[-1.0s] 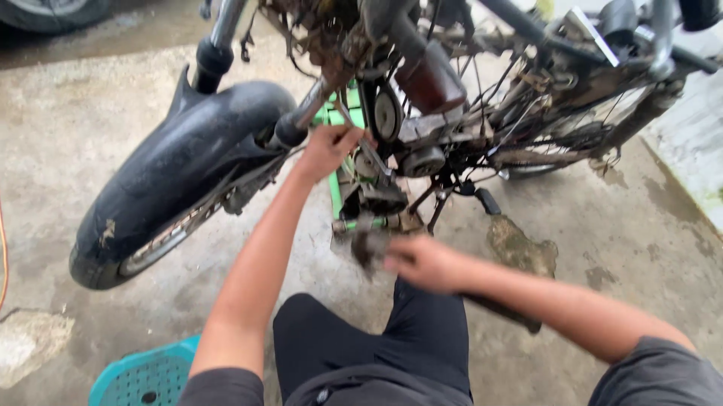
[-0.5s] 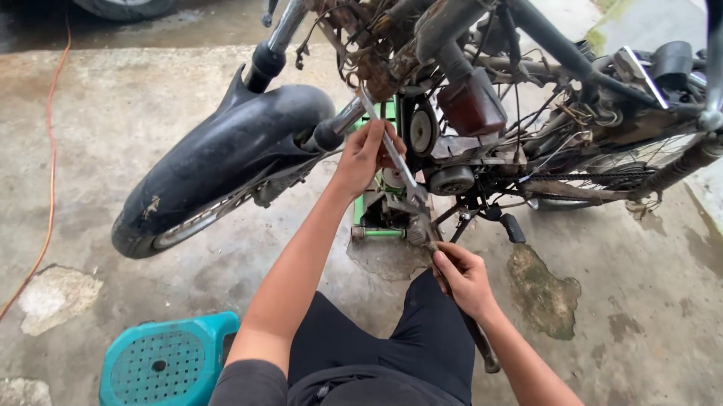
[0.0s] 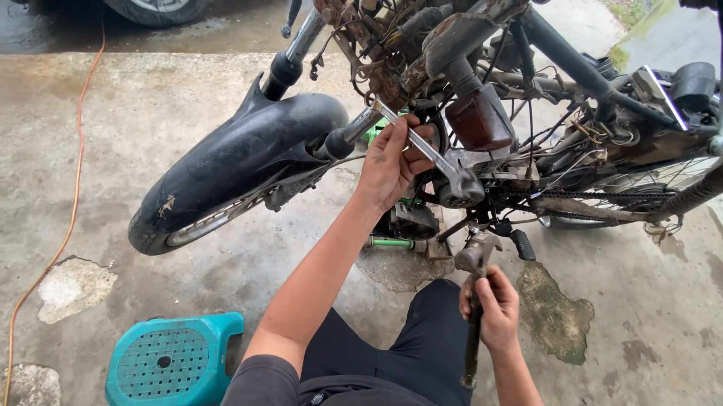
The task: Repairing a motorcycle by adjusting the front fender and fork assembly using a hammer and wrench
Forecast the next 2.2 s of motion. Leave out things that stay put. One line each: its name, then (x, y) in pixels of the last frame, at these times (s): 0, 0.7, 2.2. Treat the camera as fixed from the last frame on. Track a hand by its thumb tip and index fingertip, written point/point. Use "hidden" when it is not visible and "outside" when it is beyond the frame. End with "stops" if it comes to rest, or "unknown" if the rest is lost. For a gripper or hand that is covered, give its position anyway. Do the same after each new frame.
silver combination wrench: (423, 145) (445, 116) (408, 147)
claw hammer with dark handle: (476, 302) (490, 310) (478, 311)
left hand: (402, 125)/(416, 122) (411, 99)/(418, 93) (395, 122)/(400, 113)
right hand: (478, 281)/(475, 280) (495, 288)/(488, 288) (479, 290)/(474, 279)

